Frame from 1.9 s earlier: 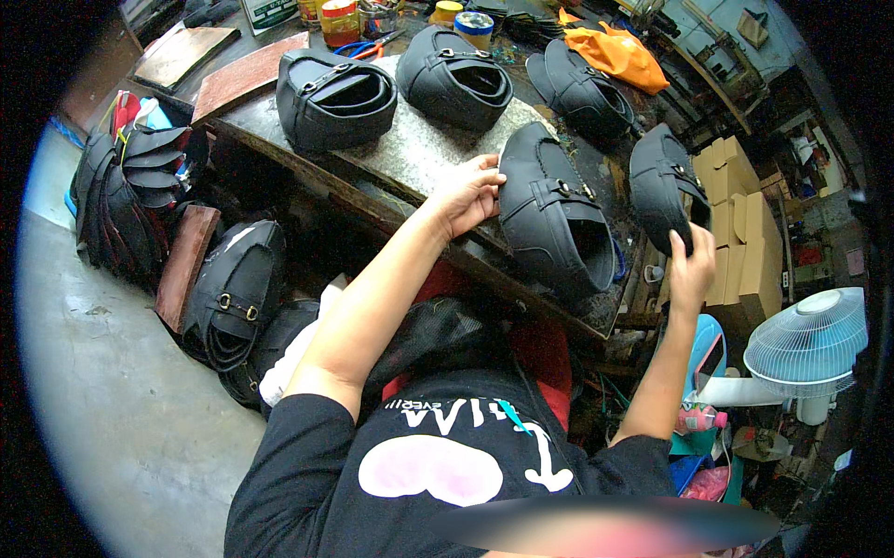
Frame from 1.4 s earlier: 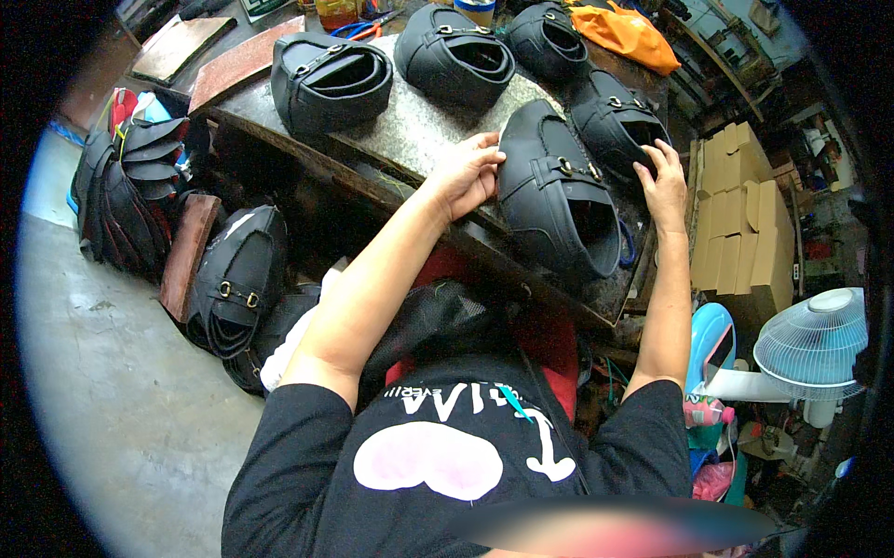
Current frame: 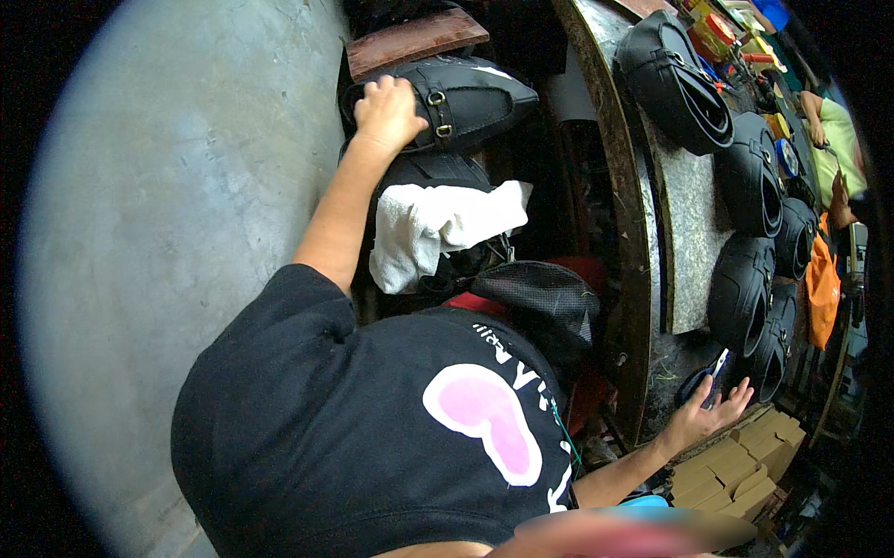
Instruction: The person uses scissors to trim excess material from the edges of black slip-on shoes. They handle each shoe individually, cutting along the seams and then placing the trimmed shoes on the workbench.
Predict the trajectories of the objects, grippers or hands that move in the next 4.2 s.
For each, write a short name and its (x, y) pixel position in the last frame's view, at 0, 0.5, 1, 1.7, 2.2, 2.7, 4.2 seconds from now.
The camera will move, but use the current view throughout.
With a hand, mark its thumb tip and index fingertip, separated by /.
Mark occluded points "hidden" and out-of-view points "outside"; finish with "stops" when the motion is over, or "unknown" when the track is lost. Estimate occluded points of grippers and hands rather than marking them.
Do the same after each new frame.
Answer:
nested stack of black loafer uppers: (450, 102) (455, 105) (447, 46) (726, 298) (739, 329) (738, 352) (739, 366)
black loafer upper with buckle: hidden hidden hidden hidden hidden (751, 376) (734, 458)
left hand: (415, 118)/(401, 91) (388, 99)/(393, 71) (348, 45)/(349, 17) (677, 280)/(674, 242) (701, 268)/(691, 275) (725, 317)/(721, 322) (718, 359)/(727, 355)
right hand: (713, 377)/(747, 378) (708, 393)/(738, 394) (710, 407)/(738, 407) (691, 353)/(744, 348) (653, 373)/(691, 378) (678, 435)/(692, 427) (679, 518)/(691, 527)

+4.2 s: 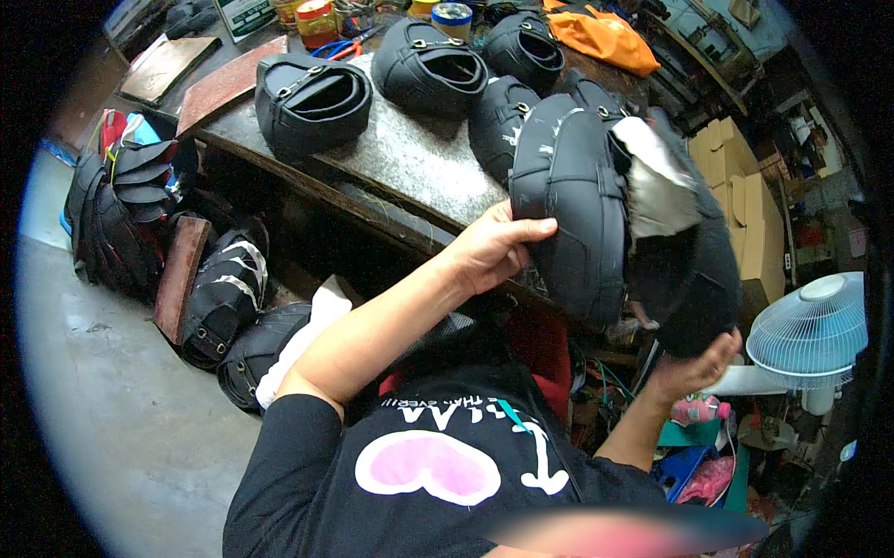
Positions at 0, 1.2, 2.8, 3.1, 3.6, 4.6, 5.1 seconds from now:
nested stack of black loafer uppers: (568, 209) (409, 240) (426, 223) (422, 220) (415, 223) (430, 212) (467, 178)
black loafer upper with buckle: (684, 237) (683, 154) (643, 54) (688, 104) (657, 115) (623, 98) (623, 98)
left hand: (554, 223)/(564, 204) (344, 274)/(354, 263) (372, 251)/(375, 244) (356, 252)/(367, 248) (347, 262)/(366, 251) (387, 233)/(404, 208) (387, 126)/(355, 92)
right hand: (702, 329)/(724, 316) (724, 238)/(739, 222) (683, 117)/(697, 98) (698, 134)/(706, 124) (662, 141)/(671, 130) (501, 304)/(495, 219) (546, 239)/(545, 190)

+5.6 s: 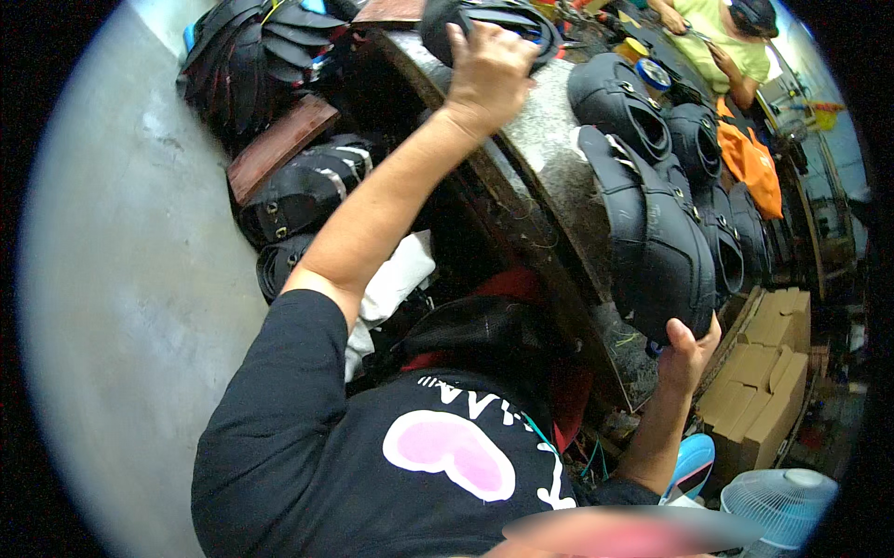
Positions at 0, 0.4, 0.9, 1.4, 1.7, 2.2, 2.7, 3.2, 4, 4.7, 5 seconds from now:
nested stack of black loafer uppers: (657, 237) (657, 248) (650, 245) (773, 189) (623, 108) (601, 88) stops
nested stack of black loafer uppers: (486, 28) (453, 30) (452, 39) stops
nested stack of black loafer uppers: (307, 188) (307, 188) (307, 188) (307, 188) (307, 188) (307, 188) (307, 188) (319, 185) (311, 189) (292, 192) (264, 179)
left hand: (532, 79)/(533, 49) (509, 61)/(494, 27) (599, 168)/(593, 197) (593, 205)/(591, 190) (563, 240)/(564, 223) (452, 238)/(450, 221) (295, 257)/(290, 242) (296, 175)/(273, 172) (361, 191)/(357, 140) (337, 162)/(312, 159) (305, 121)/(274, 125)
right hand: (669, 321)/(679, 286) (662, 327)/(669, 292) (654, 331)/(661, 297) (747, 285)/(772, 266) (653, 165)/(655, 118) (616, 135)/(617, 86) (646, 230)/(644, 192) (657, 270)/(656, 241) (678, 311)/(682, 283) (665, 306)/(663, 284) (663, 302)/(660, 281)

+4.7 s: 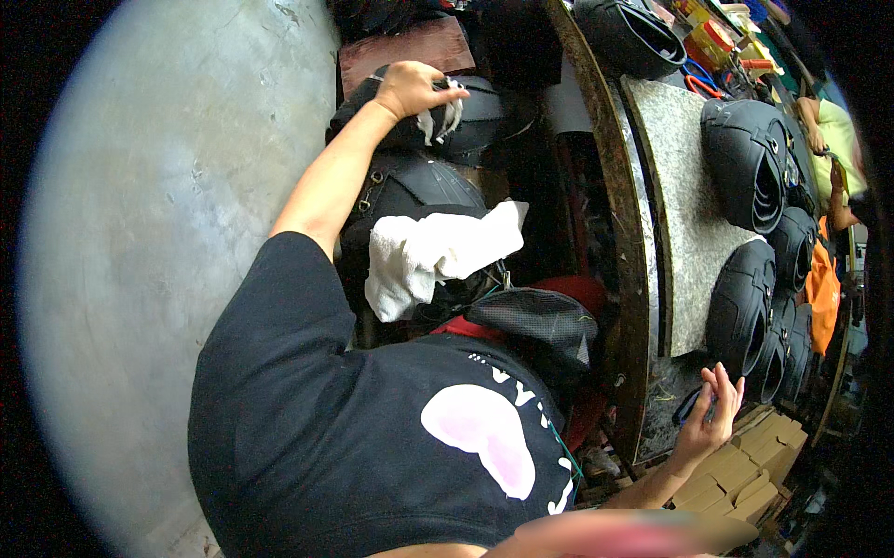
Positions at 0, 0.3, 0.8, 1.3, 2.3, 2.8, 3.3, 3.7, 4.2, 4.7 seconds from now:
nested stack of black loafer uppers: (405, 109) (387, 85) (725, 251) (728, 340) (676, 309) (695, 320) (707, 326) (702, 329) (703, 321) (683, 346)
left hand: (465, 98)/(438, 85) (456, 45)/(416, 35) (781, 69)/(764, 87) (817, 240)/(805, 230) (648, 248)/(662, 258) (675, 312)/(685, 305) (683, 306)/(691, 318) (685, 333)/(691, 323) (671, 303)/(671, 298) (617, 224)/(630, 245)
right hand: (711, 385)/(719, 365) (712, 381)/(719, 361) (615, 360)/(749, 329) (758, 376)/(778, 365) (713, 408)/(736, 384) (633, 424)/(680, 413) (649, 448)/(682, 433) (629, 447)/(658, 431) (624, 432)/(652, 420) (622, 464)/(650, 449)

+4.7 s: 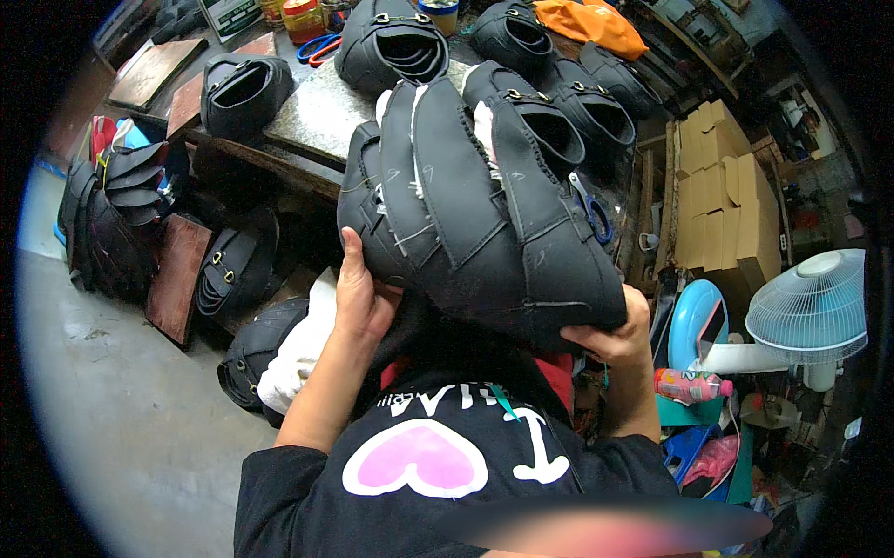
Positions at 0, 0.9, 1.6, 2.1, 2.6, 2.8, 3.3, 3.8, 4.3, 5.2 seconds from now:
nested stack of black loafer uppers: (489, 216) (492, 194) (480, 206) (578, 191) (656, 63) (622, 68) (644, 74) (635, 75) (623, 77) (623, 77)
black loafer upper with buckle: (426, 209) (455, 187) (409, 189) (493, 163) (573, 108) (591, 96) (621, 78) (535, 57) (446, 199) (438, 172)
black loafer upper with yellow thread: (366, 195) (400, 176) (376, 188) (415, 209) (426, 208) (428, 207) (429, 206) (431, 203) (409, 187) (376, 214)
left hand: (344, 225)/(385, 213) (437, 242)/(441, 208) (432, 244)/(432, 217) (364, 218)/(397, 206) (369, 221)/(399, 208) (370, 224)/(401, 211) (377, 216)/(404, 206) (380, 213)/(407, 202) (384, 195)/(427, 179) (363, 265)/(367, 211)
right hand: (563, 338)/(569, 302) (582, 296)/(580, 260) (555, 308)/(551, 284) (652, 298)/(671, 259) (671, 99)/(679, 89) (643, 107)/(643, 85) (666, 85)/(673, 65) (586, 124)/(617, 76) (516, 277)/(519, 199) (507, 242)/(515, 193)

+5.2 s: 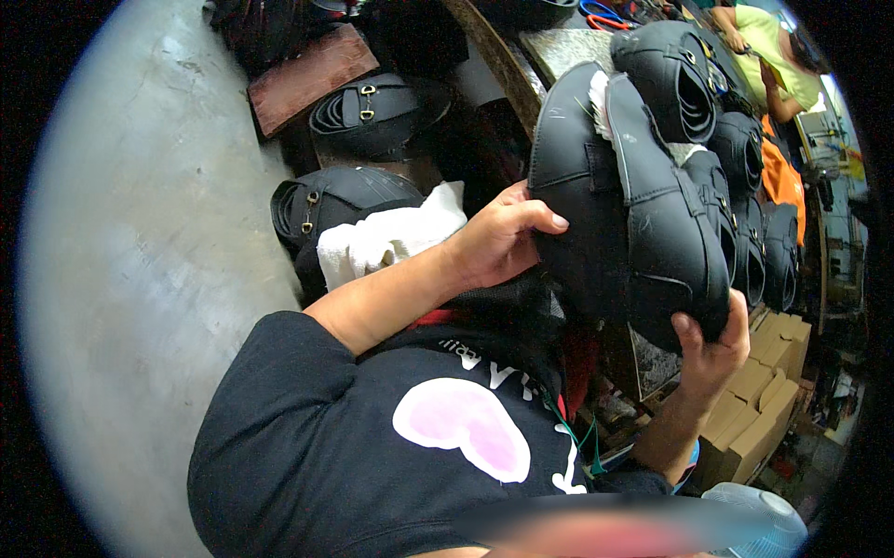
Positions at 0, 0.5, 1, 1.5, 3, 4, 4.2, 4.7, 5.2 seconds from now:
black loafer upper with buckle: (668, 216) (648, 52) outside outside stops
black loafer upper with yellow thread: (576, 188) (501, 125) (474, 130) (545, 120) (720, 214) stops
nested stack of black loafer uppers: (377, 116) (377, 116) (377, 116) (377, 116) (383, 116) (513, 44) (520, 40) (669, 134) (670, 202)
left hand: (557, 225)/(587, 185) (471, 160)/(490, 128) (422, 159)/(451, 120) (446, 180)/(509, 148) (335, 149)/(342, 118) (372, 53)/(358, 61) (358, 51)/(375, 57) (530, 196)/(539, 97) (623, 290)/(649, 250)
right hand: (668, 310)/(702, 285) (654, 135)/(689, 111) outside (548, 294)/(575, 254) (700, 323)/(728, 310) (692, 254)/(726, 220) (670, 144)/(697, 138) (664, 213)/(701, 183) (694, 275)/(734, 244)

